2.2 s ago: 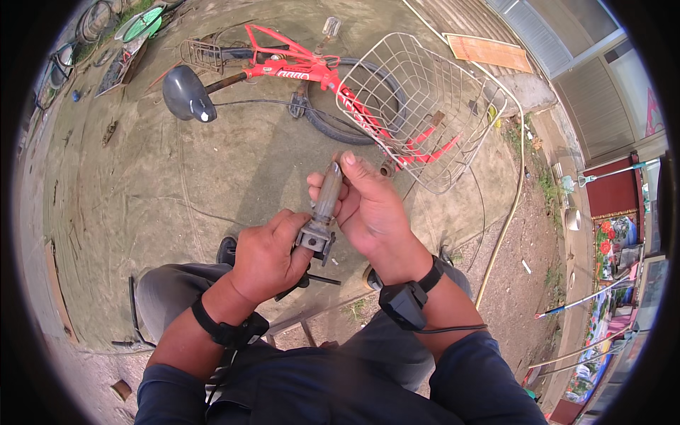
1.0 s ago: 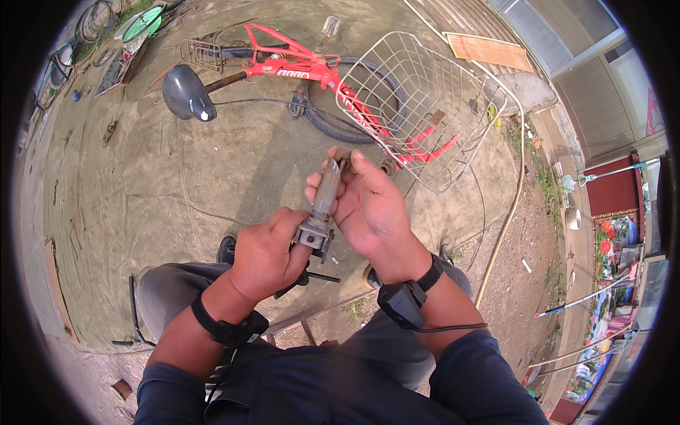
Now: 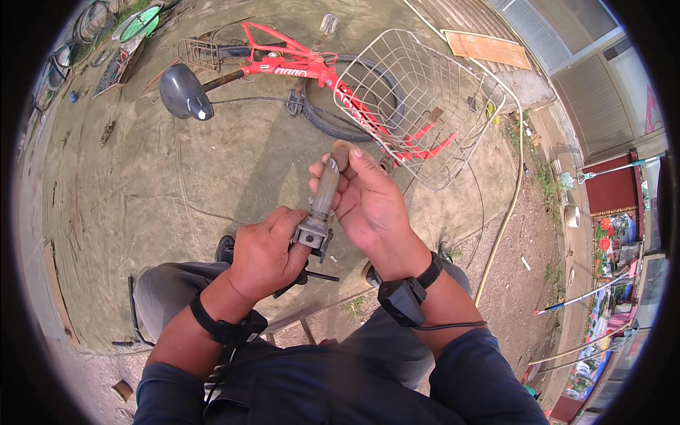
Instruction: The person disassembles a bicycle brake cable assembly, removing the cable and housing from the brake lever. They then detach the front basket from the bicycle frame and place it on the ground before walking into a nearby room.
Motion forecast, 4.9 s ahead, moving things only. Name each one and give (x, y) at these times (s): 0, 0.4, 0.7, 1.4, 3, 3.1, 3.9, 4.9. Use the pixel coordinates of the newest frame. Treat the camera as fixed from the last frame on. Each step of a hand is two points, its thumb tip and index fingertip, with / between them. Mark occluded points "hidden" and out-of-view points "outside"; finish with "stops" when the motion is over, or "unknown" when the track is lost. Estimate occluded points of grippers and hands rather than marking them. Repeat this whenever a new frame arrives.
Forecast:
gray metal folding handlebar stem: (318, 215) (302, 208) (294, 198) (306, 228) (323, 244) (323, 243) (316, 241) (323, 241)
black hex key set: (299, 276) (292, 272) (291, 267) (230, 267) (231, 281) (231, 281) (234, 276) (230, 281)
rusty wedge nut: (340, 156) (322, 147) (302, 141) (249, 195) (242, 226) (242, 224) (241, 218) (249, 224)
left hand: (306, 239)/(304, 215) (295, 230)/(290, 207) (290, 223)/(285, 199) (234, 217)/(240, 196) (240, 229)/(253, 222) (241, 228)/(252, 221) (240, 223)/(248, 204) (239, 226)/(254, 217)
right hand: (359, 149)/(337, 148) (310, 196)/(297, 168) (293, 232)/(288, 191) (314, 241)/(302, 229) (339, 252)/(316, 234) (339, 251)/(316, 233) (326, 243)/(306, 235) (332, 245)/(309, 231)

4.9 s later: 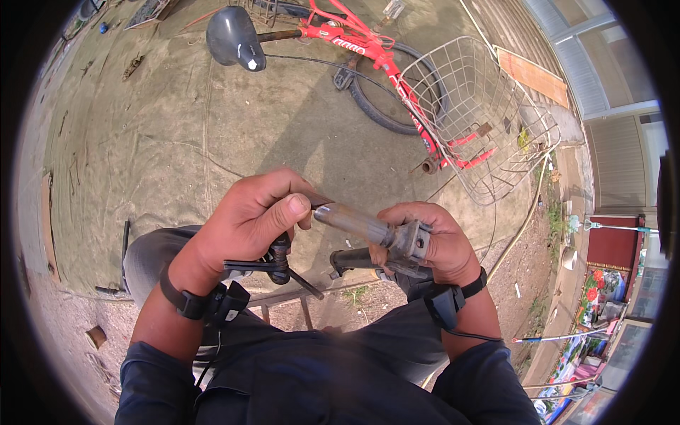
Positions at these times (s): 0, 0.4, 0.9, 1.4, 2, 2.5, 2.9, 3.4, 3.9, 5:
left hand: (308, 203)/(315, 192) (306, 202)/(316, 195) (308, 204)/(314, 198) (309, 195)/(310, 200) (304, 194)/(311, 191) (305, 191)/(311, 186) (304, 194)/(313, 187) (306, 191)/(311, 194) (304, 189)/(306, 200) (308, 202)/(313, 196)

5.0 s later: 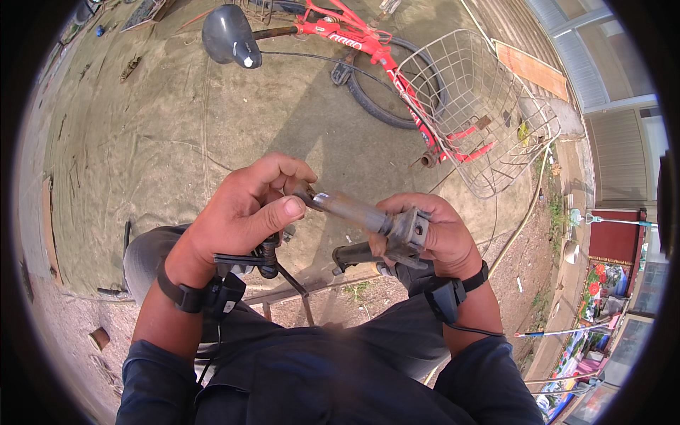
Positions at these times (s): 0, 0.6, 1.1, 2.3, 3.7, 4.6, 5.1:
gray metal folding handlebar stem: (389, 224) (384, 232) (385, 231) (390, 227) (391, 226) (389, 225) (401, 208)
black hex key set: (267, 257) (272, 253) (272, 252) (269, 254) (271, 253) (270, 249) (272, 234)
rusty wedge nut: (304, 192) (309, 200) (307, 199) (309, 190) (309, 190) (306, 193) (297, 170)
left hand: (303, 196)/(308, 191) (303, 190)/(303, 197) (302, 194)/(307, 191) (304, 195)/(308, 189) (304, 191)/(308, 187) (296, 180)/(302, 193) (292, 170)/(303, 155)
right hand: (409, 231)/(374, 209) (400, 238)/(369, 217) (403, 235)/(371, 214) (407, 232)/(373, 211) (409, 231)/(375, 208) (406, 229)/(374, 209) (422, 213)/(386, 195)

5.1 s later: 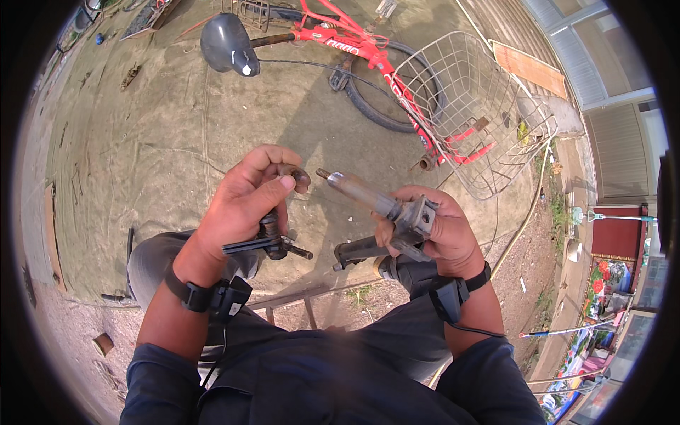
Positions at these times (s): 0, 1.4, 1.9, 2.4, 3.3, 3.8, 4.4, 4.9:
gray metal folding handlebar stem: (397, 211) (371, 195) (375, 177) (361, 182) (387, 223) (379, 229) (398, 228) (397, 236)
black hex key set: (272, 239) (279, 230) (299, 255) (313, 244) (297, 254) (306, 263) (282, 237) (271, 241)
rusty wedge nut: (295, 176) (299, 187) hidden hidden hidden hidden (302, 199) (309, 183)
long steel stem bolt: (323, 173) (354, 141) (423, 122) (394, 140) (343, 171) (354, 190) (375, 188) (360, 211)
left hand: (290, 177)/(301, 162) (294, 180)/(306, 174) (328, 201)/(331, 214) (316, 178)/(338, 204) (312, 181)/(335, 205) (331, 195)/(347, 224) (298, 197)/(315, 185) (294, 181)/(313, 173)
right hand: (418, 216)/(383, 199) (401, 189)/(350, 178) (396, 171)/(383, 149) (373, 186)/(382, 154) (370, 188)/(369, 192) (356, 197)/(350, 197) (380, 193)/(370, 193) (374, 216)/(365, 220)

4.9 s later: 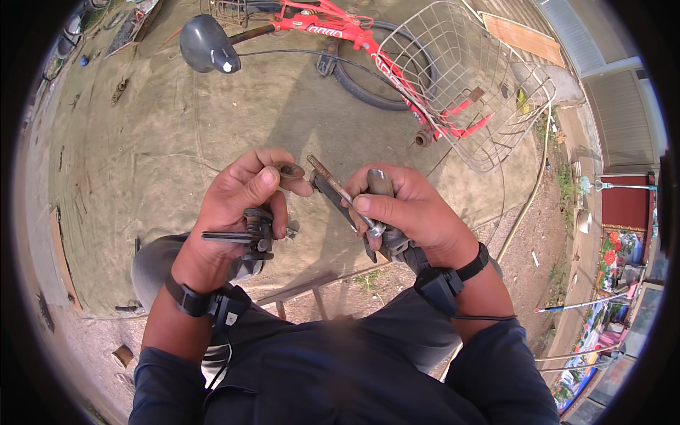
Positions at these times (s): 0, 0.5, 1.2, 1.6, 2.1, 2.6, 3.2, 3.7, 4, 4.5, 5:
black hex key set: (256, 235) (259, 250) (257, 245) (256, 242) (259, 243) (262, 243) (264, 240) (266, 240) stops
rusty wedge nut: (289, 171) (294, 189) (297, 188) (296, 191) (296, 186) (295, 184) (300, 180) stops
long steel stem bolt: (344, 194) (334, 216) (337, 214) (335, 214) (337, 210) (339, 208) (339, 206) (337, 201) stops
left hand: (272, 171)/(293, 160) (285, 189)/(300, 175) (286, 185)/(295, 176) (284, 183)/(294, 172) (290, 187)/(298, 170) (289, 189)/(298, 167) (289, 181)/(301, 160) stops
right hand: (359, 199)/(352, 204) (347, 221)/(345, 224) (349, 219)/(348, 222) (349, 219)/(348, 222) (351, 215)/(350, 218) (353, 213)/(351, 217) (352, 211)/(349, 213) (350, 219)/(349, 207) (351, 213)/(354, 210) (349, 211)/(352, 209) (346, 210)/(348, 206)

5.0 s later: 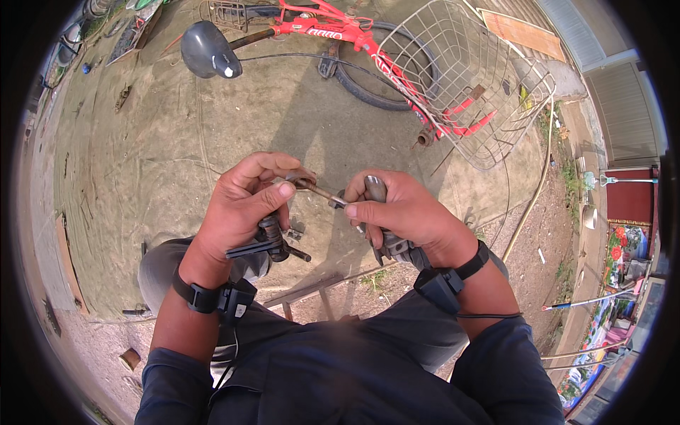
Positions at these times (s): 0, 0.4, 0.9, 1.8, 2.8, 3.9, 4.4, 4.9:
black hex key set: (273, 240) (273, 240) (277, 240) (285, 245) (301, 248) (295, 254) (292, 253) (296, 244)
rusty wedge nut: (300, 180) (300, 180) (299, 178) (305, 185) (318, 185) (314, 198) (314, 200) (310, 186)
long steel stem bolt: (336, 199) (336, 198) (339, 193) (345, 184) (351, 183) (343, 195) (344, 198) (344, 190)
left hand: (291, 184)/(296, 162) (291, 187)/(297, 163) (293, 189)/(299, 163) (302, 198)/(304, 172) (314, 202)/(311, 179) (311, 215)/(316, 187) (317, 220)/(314, 191) (316, 203)/(306, 188)
right hand: (348, 210)/(350, 207) (347, 206)/(348, 204) (348, 199)/(349, 198) (360, 189)/(362, 181) (367, 179)/(364, 181) (357, 187)/(357, 196) (353, 200)/(354, 195) (349, 198)/(352, 186)

